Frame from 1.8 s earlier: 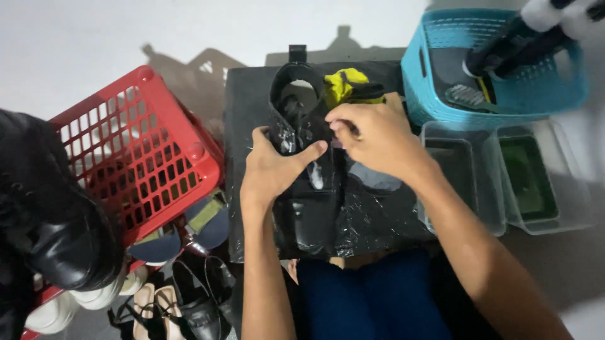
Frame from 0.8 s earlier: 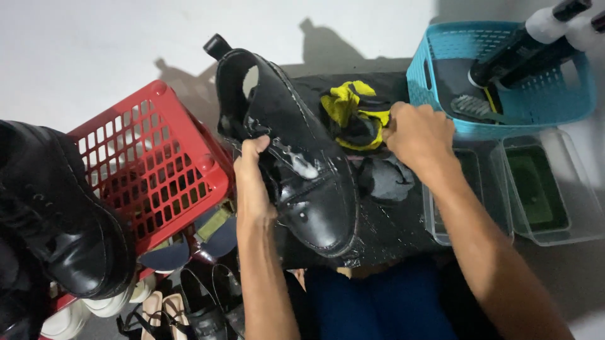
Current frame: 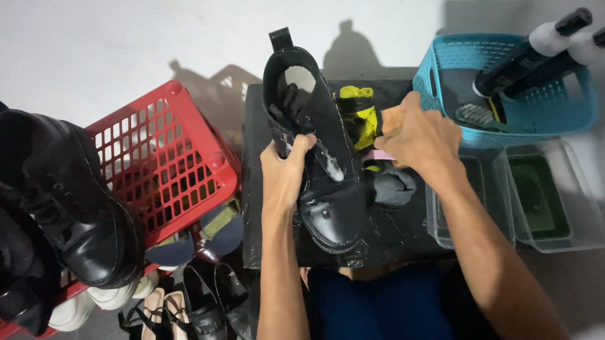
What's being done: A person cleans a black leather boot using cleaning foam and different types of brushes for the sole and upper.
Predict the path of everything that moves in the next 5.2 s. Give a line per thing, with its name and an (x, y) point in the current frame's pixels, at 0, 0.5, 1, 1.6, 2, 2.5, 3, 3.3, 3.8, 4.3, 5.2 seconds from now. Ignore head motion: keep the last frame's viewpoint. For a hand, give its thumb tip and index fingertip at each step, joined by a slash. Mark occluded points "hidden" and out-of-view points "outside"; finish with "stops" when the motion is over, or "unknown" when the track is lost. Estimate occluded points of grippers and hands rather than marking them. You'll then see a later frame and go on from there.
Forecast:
black leather boot: (314, 151) (316, 149) (310, 148) (297, 145) (296, 147) (281, 134) (318, 136) (314, 142) (317, 157) (309, 155) (319, 154)
wooden scrub brush: (395, 127) (399, 128) (399, 118) (398, 96) (368, 134) (350, 158) (372, 153) (365, 153) (384, 145) (564, 174) (546, 186)
left hand: (318, 135)/(310, 148) (324, 137)/(309, 146) (321, 136)/(304, 144) (294, 133)/(290, 141) (245, 132)/(266, 120) (247, 125)/(282, 112) (287, 125)/(239, 95) (263, 113)/(301, 130) (309, 145)/(308, 141) (297, 141)/(304, 144) (304, 142)/(309, 147)
right hand: (379, 144)/(406, 117) (385, 137)/(411, 100) (375, 147)/(404, 96) (382, 108)/(411, 40) (360, 137)/(353, 95) (318, 151)/(317, 146) (344, 161)/(343, 138) (327, 173)/(339, 145) (352, 160)/(359, 152) (555, 191)/(585, 148) (534, 194)/(557, 182)

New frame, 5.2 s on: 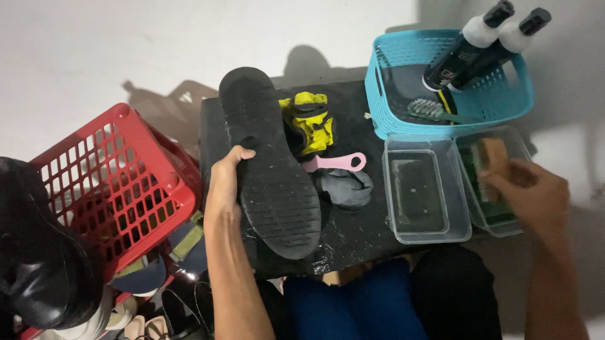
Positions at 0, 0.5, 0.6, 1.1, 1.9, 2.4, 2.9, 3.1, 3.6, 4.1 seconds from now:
wooden scrub brush: (493, 170) (505, 161) (505, 157) (268, 105) (255, 75) (250, 72) (252, 89) (251, 85) (240, 89) (244, 92)
left hand: (251, 153)/(261, 156) (252, 158)/(246, 151) (252, 156)/(238, 151) (253, 158)/(255, 145) (254, 152)/(255, 141) (254, 154)/(253, 140) (263, 151)/(249, 135) (264, 151)/(249, 137) stops
right hand: (483, 179)/(503, 165) (507, 158)/(514, 153) (503, 157)/(520, 141) (269, 132)/(274, 83) (253, 101)/(258, 78) (248, 99)/(257, 93) (258, 120)/(257, 118) (256, 109)/(250, 109) (243, 114)/(253, 119) (253, 112)/(242, 96)

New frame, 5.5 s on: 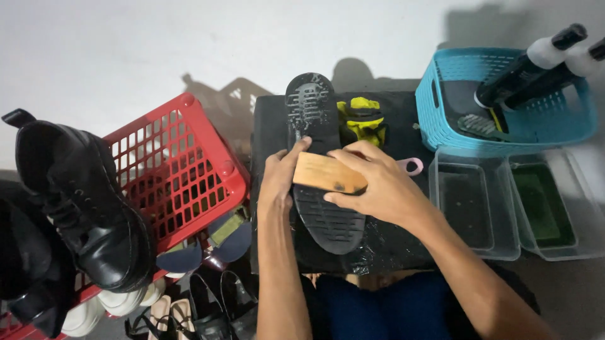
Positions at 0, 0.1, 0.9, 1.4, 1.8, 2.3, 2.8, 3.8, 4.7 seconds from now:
wooden scrub brush: (329, 174) (330, 176) (347, 211) (340, 218) (343, 251) (362, 213) (368, 235) (328, 188) (330, 152)
left hand: (316, 137)/(295, 152) (314, 137)/(306, 153) (311, 140)/(295, 150) (305, 143)/(294, 151) (310, 146)/(300, 155) (315, 142)/(316, 150) (316, 141)/(289, 150) (309, 141)/(301, 150) (302, 129)/(301, 149)
right hand: (332, 198)/(329, 154) (334, 197)/(327, 159) (352, 229)/(349, 197) (341, 237)/(343, 208) (351, 261)/(343, 237) (365, 232)/(370, 202) (386, 255)/(369, 242) (321, 217)/(339, 193) (326, 177)/(339, 152)

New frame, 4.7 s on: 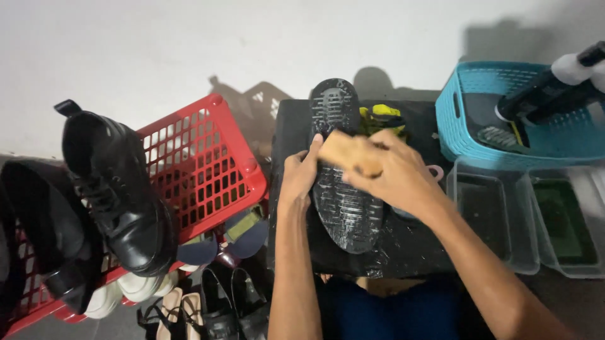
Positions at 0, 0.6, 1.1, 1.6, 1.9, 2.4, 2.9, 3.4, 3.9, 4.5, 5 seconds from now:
wooden scrub brush: (351, 155) (351, 170) (356, 160) (350, 153) (343, 166) (344, 176) (348, 164) (357, 159) (364, 215) (361, 240) (366, 207)
left hand: (325, 132)/(322, 151) (321, 146)/(323, 154) (322, 157)/(323, 159) (297, 138)/(320, 154) (294, 134)/(312, 152) (307, 134)/(321, 152) (311, 136)/(315, 152) (317, 132)/(312, 149) (336, 134)/(321, 150) (335, 136)/(316, 147) (327, 141)/(316, 148)
right hand: (345, 178)/(359, 155) (349, 192)/(349, 155) (358, 181)/(360, 146) (343, 177)/(357, 153) (340, 189)/(346, 158) (346, 200)/(338, 167) (347, 185)/(350, 151) (353, 182)/(358, 155) (374, 233)/(360, 198) (375, 251)/(358, 229) (379, 227)/(367, 198)

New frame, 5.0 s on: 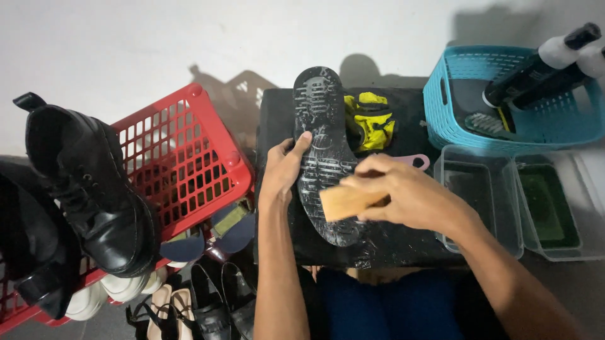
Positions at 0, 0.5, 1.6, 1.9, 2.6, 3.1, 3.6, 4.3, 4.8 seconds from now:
wooden scrub brush: (354, 199) (340, 219) (346, 191) (344, 154) (432, 185) (558, 196) (562, 192) (357, 192) (363, 233)
left hand: (311, 132)/(301, 140) (309, 134)/(295, 142) (315, 131)/(306, 140) (308, 129)/(296, 140) (301, 132)/(305, 137) (305, 131)/(301, 138) (303, 132)/(301, 137) (304, 131)/(311, 133) (305, 131)/(298, 135)
right hand: (367, 219)/(354, 190) (350, 236)/(341, 207) (349, 215)/(350, 184) (337, 177)/(356, 156) (449, 203)/(435, 161) (545, 198)/(576, 197) (546, 198)/(574, 192) (354, 219)/(363, 175) (372, 249)/(363, 217)

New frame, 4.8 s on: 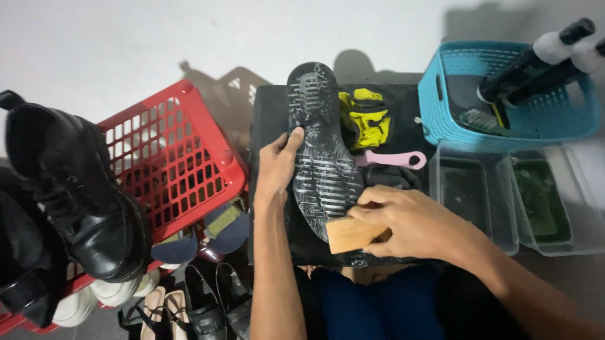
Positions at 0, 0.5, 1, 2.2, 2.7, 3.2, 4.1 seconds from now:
wooden scrub brush: (358, 232) (337, 187) (337, 215) (336, 162) (332, 139) (331, 168) (338, 97)
left hand: (298, 130)/(291, 133) (297, 127)/(285, 132) (297, 128)/(285, 132) (298, 125)/(285, 131) (265, 115)/(290, 131) (294, 118)/(296, 127) (300, 124)/(288, 132)
right hand: (367, 249)/(358, 217) (341, 209)/(349, 183) (343, 236)/(341, 204) (336, 187)/(352, 159) (329, 168)/(353, 156) (332, 193)/(341, 161) (338, 121)/(349, 95)

